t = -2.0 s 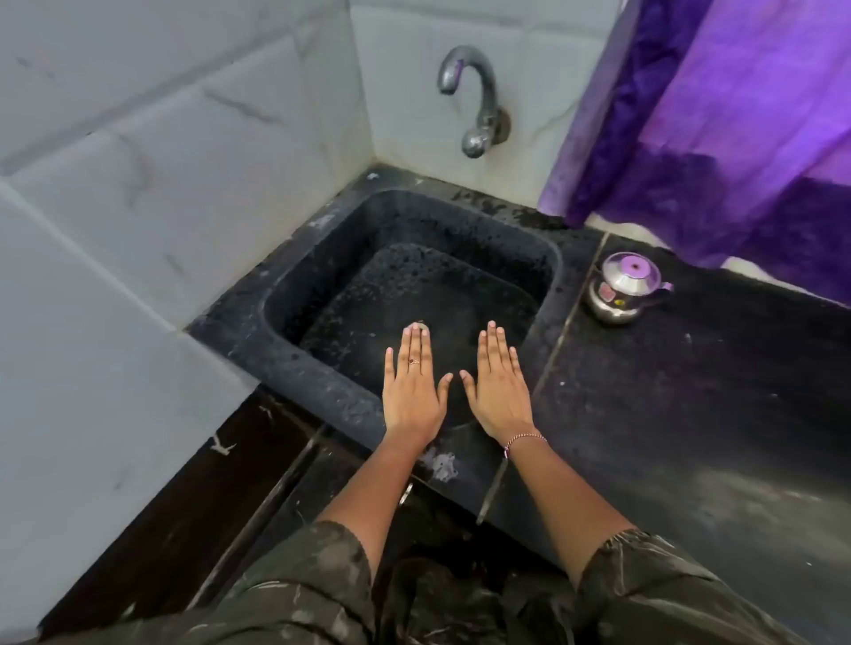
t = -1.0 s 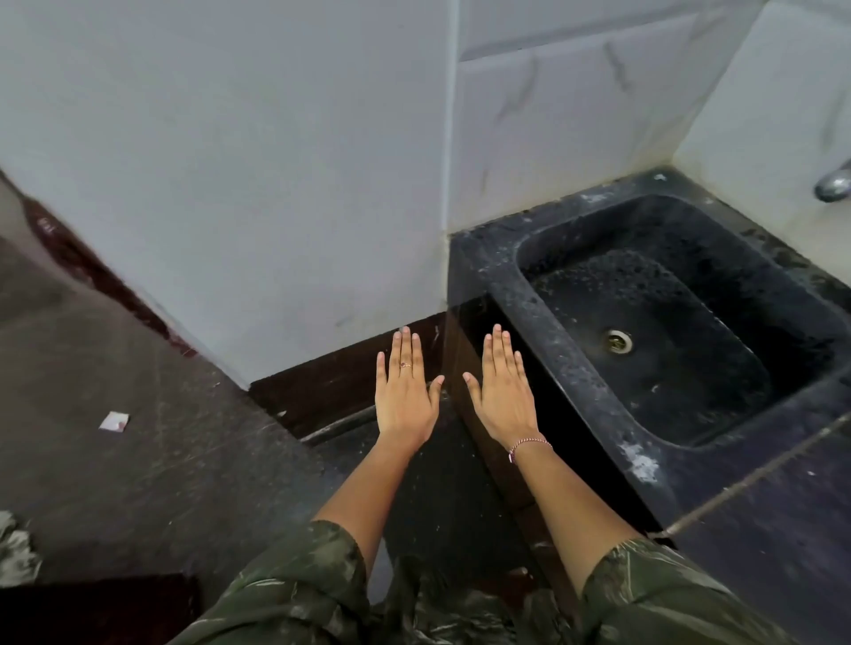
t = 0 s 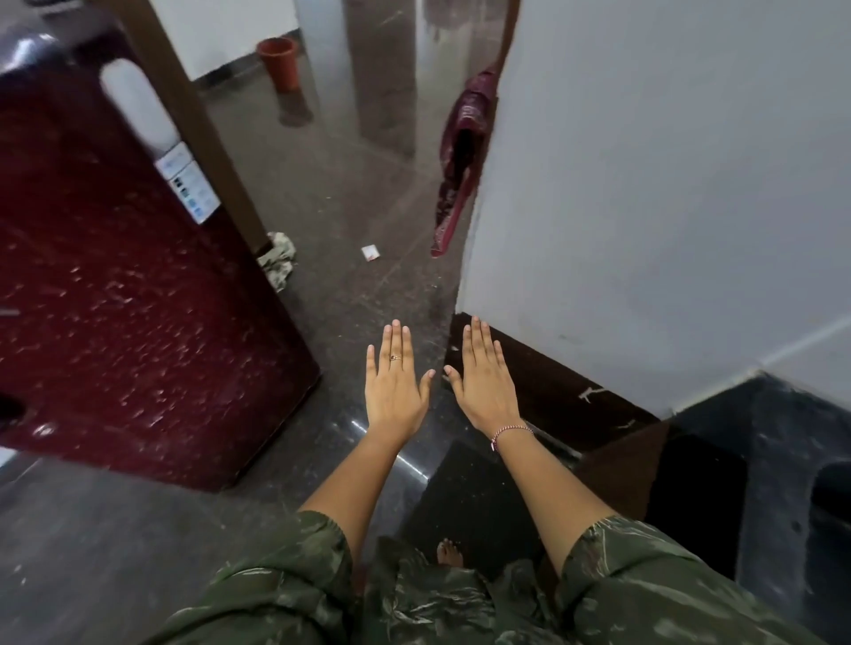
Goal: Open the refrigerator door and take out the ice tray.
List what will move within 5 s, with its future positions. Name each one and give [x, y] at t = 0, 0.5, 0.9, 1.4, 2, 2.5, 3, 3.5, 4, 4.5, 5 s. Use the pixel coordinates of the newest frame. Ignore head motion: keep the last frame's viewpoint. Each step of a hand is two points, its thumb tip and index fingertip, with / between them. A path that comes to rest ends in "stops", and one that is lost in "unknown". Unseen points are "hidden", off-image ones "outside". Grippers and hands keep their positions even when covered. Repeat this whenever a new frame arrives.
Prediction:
maroon refrigerator door: [133, 299] [133, 299] [133, 299] [133, 299] [133, 299] [1, 248] [36, 250] [57, 278] [103, 306] [146, 304] [174, 295]
left hand: [430, 366]/[398, 327] [327, 404]/[277, 380] [225, 436]/[163, 424] [73, 439]/outside outside outside outside outside outside [35, 365]/outside [127, 358]/[11, 430]
right hand: [448, 363]/[472, 325] [345, 392]/[353, 345] [241, 424]/[244, 371] [98, 409]/[112, 356] outside outside outside outside [44, 455]/[52, 454] [113, 443]/[112, 432] [176, 364]/[156, 308]

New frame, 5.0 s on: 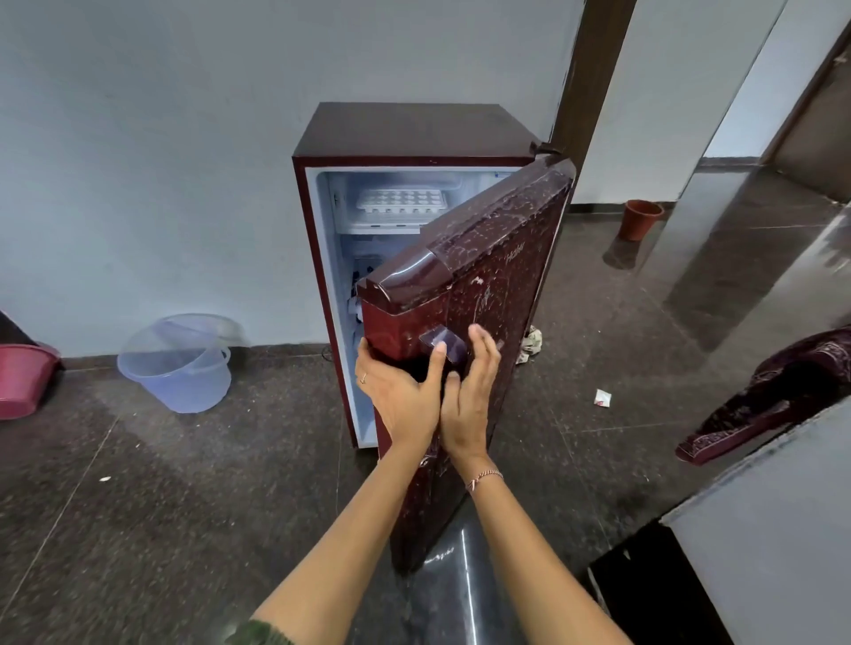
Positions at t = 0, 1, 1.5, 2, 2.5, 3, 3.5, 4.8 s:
maroon refrigerator door: [468, 326] [536, 352] [570, 362] [588, 364] [603, 368] stops
left hand: [447, 345]/[371, 337] [572, 382]/[548, 329] [673, 401]/[651, 351] [708, 401]/[688, 355] [579, 339]/[558, 300] [444, 331]/[424, 295] [413, 289]/[393, 266] [366, 199]/[358, 202]
right hand: [457, 366]/[474, 329] [578, 332]/[563, 322] [698, 351]/[670, 331] [744, 351]/[712, 334] [626, 336]/[616, 304] [455, 331]/[478, 296] [426, 289]/[441, 264] [445, 203]/[443, 211]

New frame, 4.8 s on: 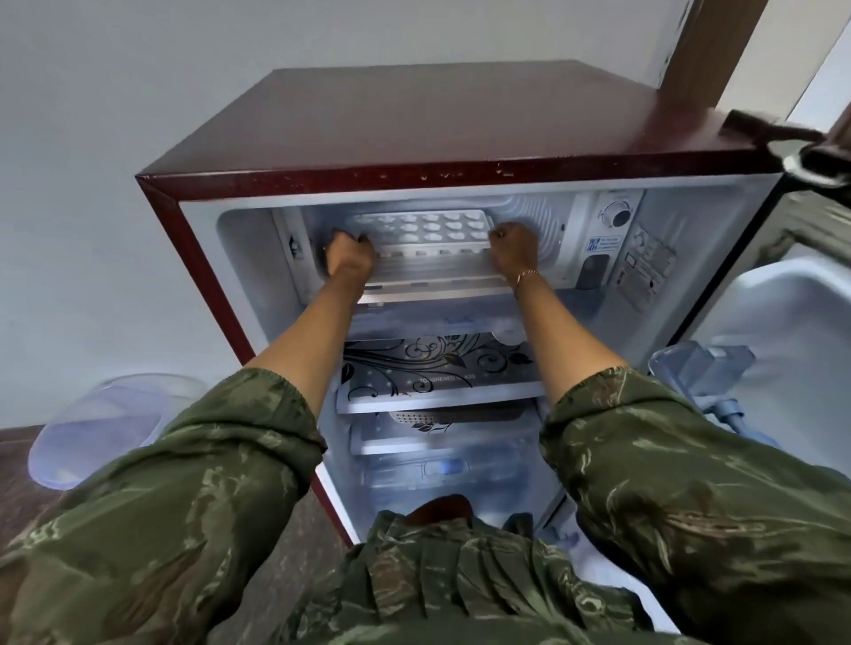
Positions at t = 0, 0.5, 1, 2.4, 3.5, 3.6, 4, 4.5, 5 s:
white ice cube tray: [425, 231] [432, 224] [449, 262] [456, 488] outside hidden hidden hidden hidden
right hand: [497, 236]/[492, 250] [513, 237]/[509, 237] [537, 265]/[540, 262] [619, 484]/[593, 463] unknown

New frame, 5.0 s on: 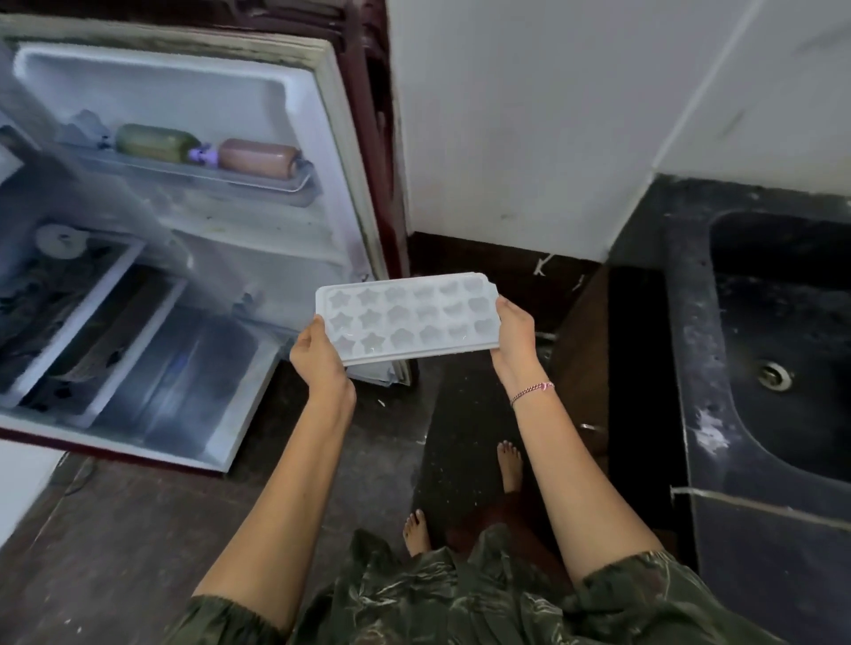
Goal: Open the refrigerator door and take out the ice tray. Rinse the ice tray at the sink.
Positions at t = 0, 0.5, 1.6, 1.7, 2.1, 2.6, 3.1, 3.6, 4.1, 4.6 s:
white ice cube tray: [408, 318] [528, 295] [802, 260] [817, 270] outside outside outside outside outside outside
left hand: [324, 319]/[334, 322] [451, 266]/[464, 272] [743, 196]/[741, 208] [772, 206]/[767, 221] outside outside outside outside outside outside
right hand: [494, 300]/[478, 296] [628, 306]/[612, 295] outside outside outside outside outside outside outside outside

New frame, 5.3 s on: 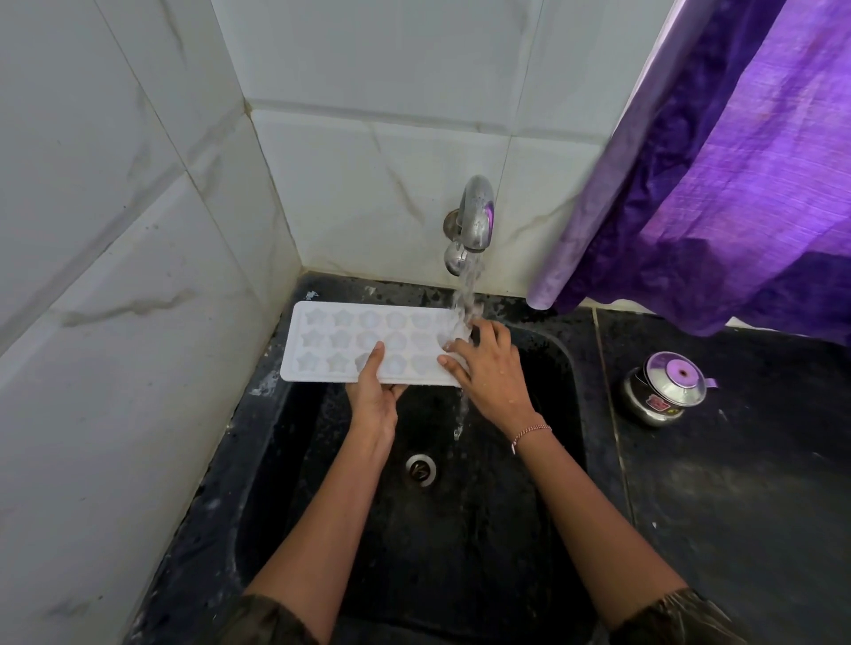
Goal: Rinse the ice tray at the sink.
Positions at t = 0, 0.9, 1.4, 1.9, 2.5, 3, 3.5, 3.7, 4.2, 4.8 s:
white ice cube tray: [379, 344] [414, 366] [399, 362] [402, 338] [406, 338] [413, 336] [415, 354] [418, 357] [437, 360] [469, 366]
left hand: [391, 345]/[376, 342] [420, 364]/[411, 362] [409, 363]/[394, 357] [417, 343]/[402, 339] [418, 341]/[402, 337] [425, 342]/[413, 338] [424, 351]/[421, 348] [435, 374]/[422, 357] [446, 377]/[436, 358] [464, 385]/[463, 366]
right hand: [444, 354]/[454, 345] [459, 374]/[468, 358] [440, 358]/[452, 349] [445, 357]/[460, 348] [437, 369]/[457, 346] [452, 377]/[459, 368] [450, 358]/[449, 346] [440, 366]/[441, 352] [447, 370]/[448, 357] [447, 365]/[448, 370]

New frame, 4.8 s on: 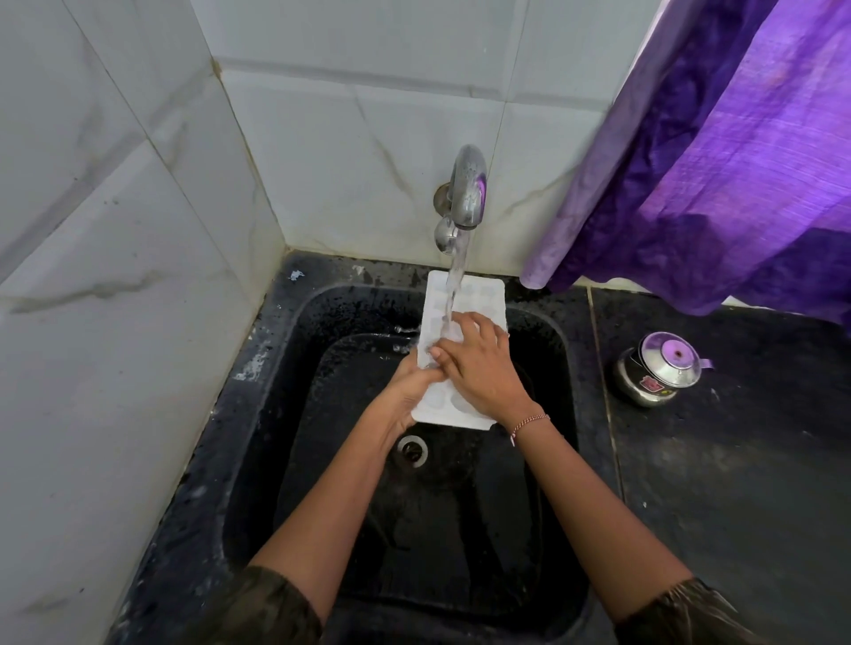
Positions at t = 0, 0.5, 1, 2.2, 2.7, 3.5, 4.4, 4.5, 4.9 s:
white ice cube tray: [460, 348] [454, 369] [449, 375] [422, 367] [406, 363] [372, 351] [436, 381] [434, 380] [428, 400]
left hand: [455, 368]/[454, 349] [454, 390]/[446, 365] [450, 394]/[441, 364] [423, 388]/[409, 363] [406, 391]/[388, 363] [371, 394]/[346, 361] [430, 366]/[421, 350] [428, 367]/[420, 352] [421, 387]/[411, 373]
right hand: [437, 348]/[439, 353] [431, 359]/[443, 343] [427, 360]/[429, 355] [431, 356]/[444, 343] [426, 372]/[431, 354] [401, 388]/[412, 375] [458, 345]/[459, 333] [454, 344]/[457, 335] [443, 362]/[454, 359]

